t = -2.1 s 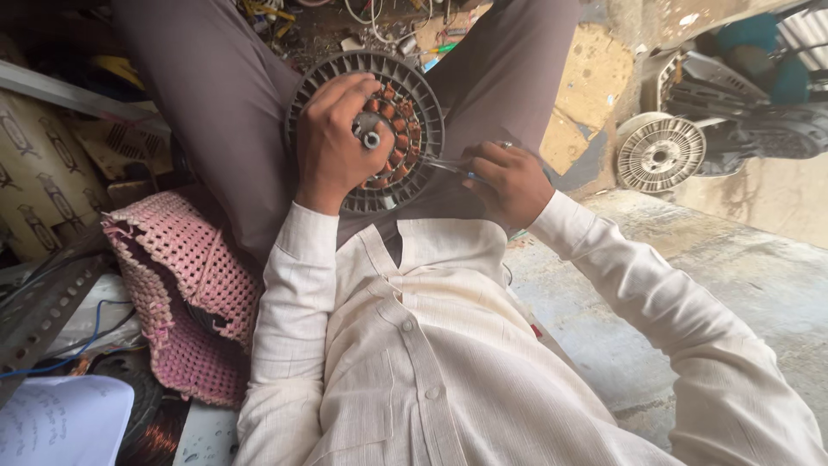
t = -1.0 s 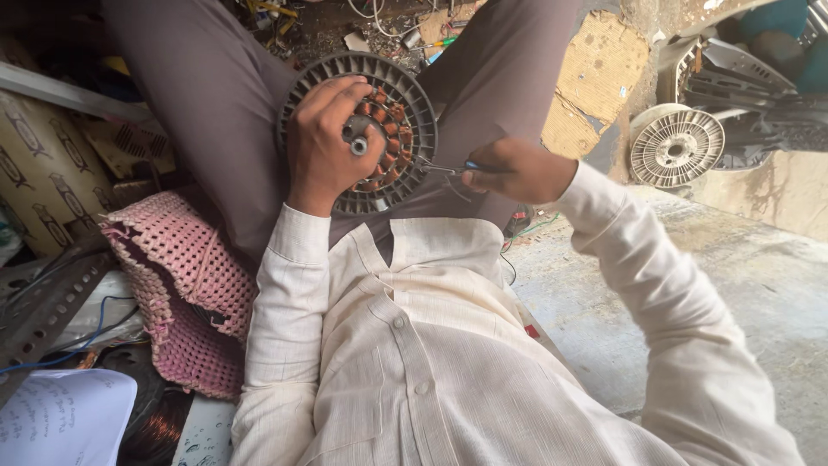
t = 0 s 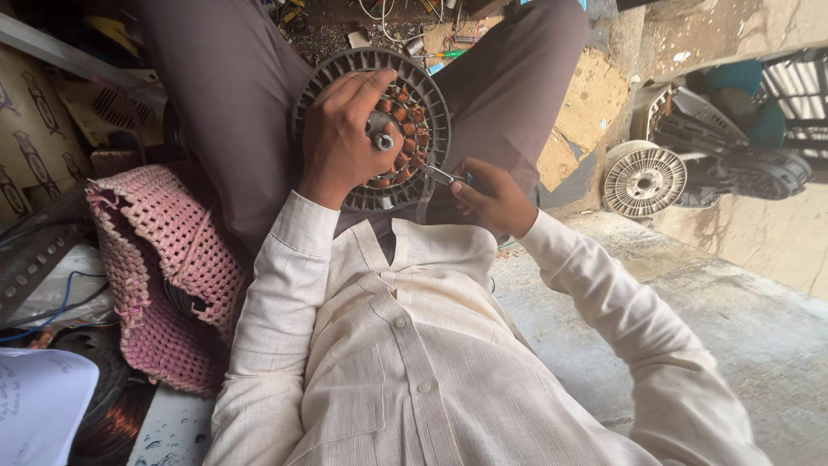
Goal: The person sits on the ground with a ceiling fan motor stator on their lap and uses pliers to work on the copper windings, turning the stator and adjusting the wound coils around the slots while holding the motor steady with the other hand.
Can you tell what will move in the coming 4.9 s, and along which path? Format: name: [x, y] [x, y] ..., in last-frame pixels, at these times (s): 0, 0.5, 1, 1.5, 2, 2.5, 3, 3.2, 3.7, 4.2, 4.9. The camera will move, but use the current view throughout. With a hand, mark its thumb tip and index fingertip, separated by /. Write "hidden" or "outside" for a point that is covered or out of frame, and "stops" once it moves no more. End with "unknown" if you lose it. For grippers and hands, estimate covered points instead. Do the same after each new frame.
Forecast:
blue-handled metal pliers: [457, 180] [474, 177] [463, 186] [472, 178] [486, 166] [473, 174] [463, 186] [463, 187] [472, 180] [468, 175] [467, 169]
left hand: [383, 119]/[389, 74] [396, 130]/[397, 75] [417, 127]/[402, 66] [413, 124]/[405, 64] [415, 126]/[406, 69] [401, 127]/[402, 76] [396, 135]/[393, 71] [396, 137]/[392, 73] [397, 131]/[392, 65] [402, 149]/[394, 63] [403, 129]/[394, 68]
right hand: [455, 186]/[458, 189] [480, 203]/[466, 188] [493, 218]/[442, 195] [494, 207]/[421, 161] [482, 187]/[448, 174] [470, 214]/[451, 199] [440, 200]/[449, 189] [448, 194]/[460, 183] [472, 182]/[479, 192] [465, 177]/[469, 176] [456, 173]/[466, 168]

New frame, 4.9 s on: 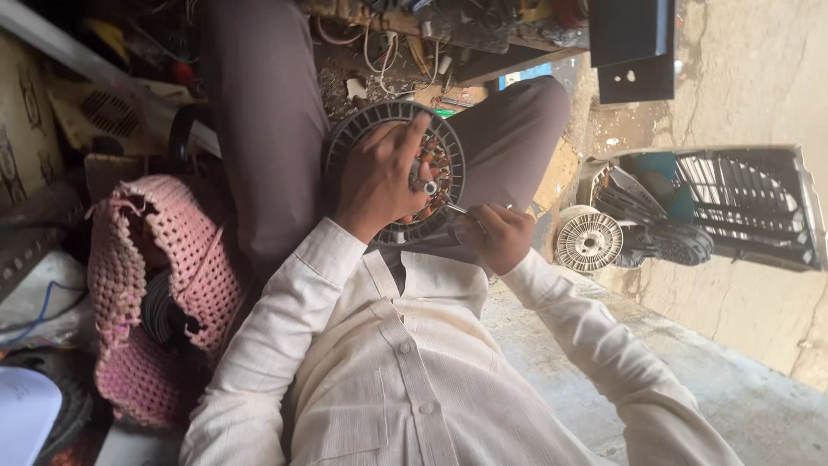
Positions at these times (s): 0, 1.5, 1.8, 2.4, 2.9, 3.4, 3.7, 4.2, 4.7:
round fan motor with copper-wound stator: [397, 172] [398, 175] [397, 174] [401, 165] [403, 175] [411, 184] [413, 186] [405, 180] [400, 178]
blue-handled metal pliers: [471, 214] [463, 231] [464, 228] [461, 226] [473, 225] [466, 224] [465, 226] [467, 219] [473, 224]
left hand: [422, 172]/[427, 119] [419, 170]/[418, 124] [416, 173]/[407, 128] [434, 184]/[424, 110] [452, 195]/[427, 118] [359, 154]/[408, 77] [405, 201]/[433, 101] [455, 208]/[443, 128] [449, 204]/[437, 132]
right hand: [460, 216]/[471, 212] [452, 231]/[467, 224] [464, 227]/[454, 240] [458, 225]/[462, 243] [468, 219]/[483, 242] [463, 221]/[471, 237] [462, 228]/[466, 228] [456, 222]/[455, 230] [465, 224]/[465, 236]

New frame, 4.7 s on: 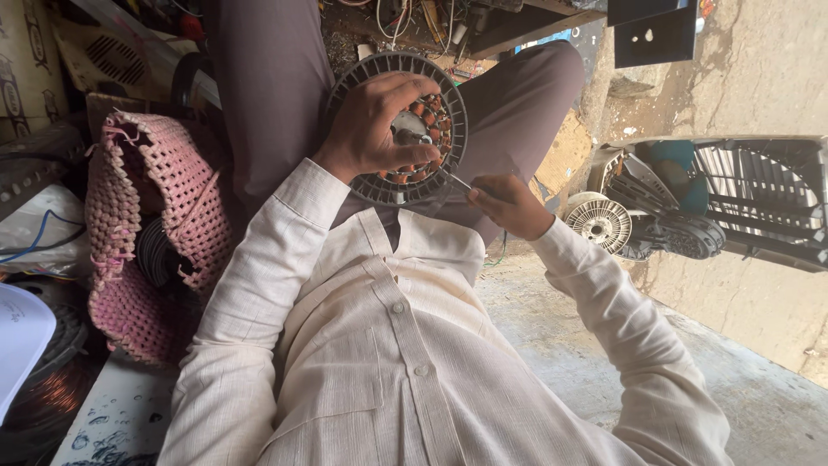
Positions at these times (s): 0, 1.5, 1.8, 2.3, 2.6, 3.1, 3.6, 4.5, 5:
blue-handled metal pliers: [474, 190] [471, 199] [466, 194] [457, 210] [449, 202] [468, 193] [465, 191] [470, 178] [469, 176]
left hand: [446, 157]/[440, 86] [451, 162]/[439, 96] [446, 160]/[436, 102] [446, 173]/[430, 102] [444, 157]/[429, 94] [432, 157]/[418, 93] [432, 155]/[417, 91] [443, 152]/[429, 91] [447, 148]/[432, 89]
right hand: [465, 188]/[465, 203] [455, 226]/[439, 185] [449, 226]/[435, 206] [434, 225]/[444, 217] [428, 206]/[436, 197] [473, 200]/[470, 198] [469, 196]/[466, 194] [474, 187]/[476, 186] [469, 184]/[474, 182]

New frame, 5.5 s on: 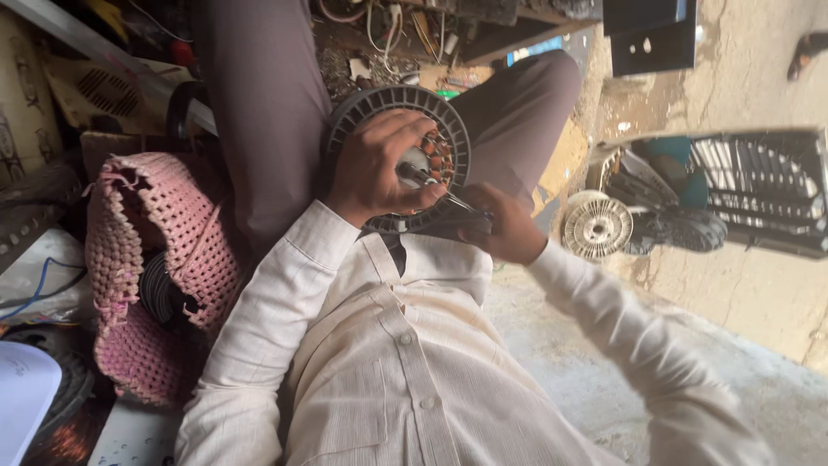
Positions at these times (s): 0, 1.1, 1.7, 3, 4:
blue-handled metal pliers: [472, 208] [456, 214] [472, 217] [459, 212] [466, 213]
right hand: [461, 231]/[462, 193] [451, 222]/[465, 203] [470, 224]/[482, 222] [461, 222]/[467, 214] [464, 220]/[474, 210]

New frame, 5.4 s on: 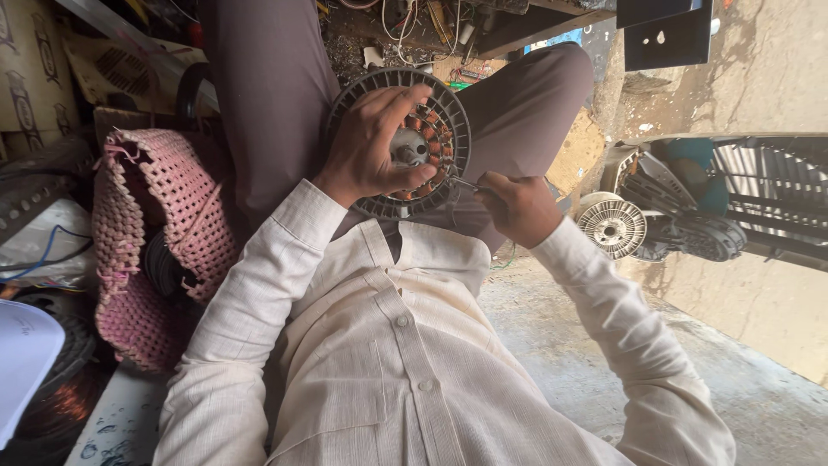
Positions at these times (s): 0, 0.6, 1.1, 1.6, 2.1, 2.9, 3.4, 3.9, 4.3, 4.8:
blue-handled metal pliers: [479, 189] [478, 195] [466, 206] [474, 193] [494, 198] [474, 198] [479, 193] [472, 195] [465, 196] [488, 186]
left hand: [435, 170]/[428, 91] [444, 171]/[428, 90] [447, 180]/[427, 96] [448, 169]/[431, 86] [445, 167]/[426, 92] [452, 165]/[434, 85] [454, 157]/[432, 80] [456, 157]/[434, 79] [453, 158]/[433, 77] [447, 162]/[431, 85]
right hand: [479, 198]/[481, 190] [479, 202]/[479, 199] [468, 213]/[471, 211] [479, 205]/[475, 200] [503, 206]/[502, 207] [478, 207]/[479, 204] [483, 201]/[486, 202] [476, 205]/[477, 202] [464, 210]/[466, 202] [492, 193]/[480, 178]

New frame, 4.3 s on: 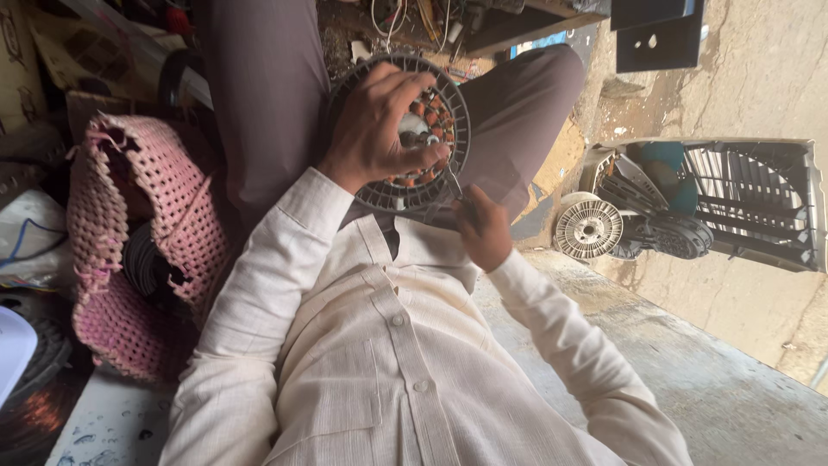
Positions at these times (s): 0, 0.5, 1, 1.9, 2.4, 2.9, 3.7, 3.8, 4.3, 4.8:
blue-handled metal pliers: [459, 193] [483, 183] [482, 179] [471, 192] [472, 188] [474, 193] [548, 152] [565, 166] [483, 171] [487, 168]
left hand: [456, 152]/[434, 72] [450, 157]/[431, 79] [452, 156]/[433, 81] [453, 165]/[435, 82] [451, 169]/[433, 90] [452, 172]/[435, 88] [459, 126]/[437, 60] [461, 124]/[438, 60] [462, 135]/[440, 61] [463, 139]/[442, 67]
right hand: [457, 207]/[460, 199] [487, 190]/[474, 175] [484, 185]/[471, 175] [464, 203]/[461, 182] [464, 202]/[452, 196] [483, 222]/[434, 203] [556, 163]/[548, 169] [570, 182]/[577, 184] [487, 176]/[496, 185] [491, 172]/[500, 179]

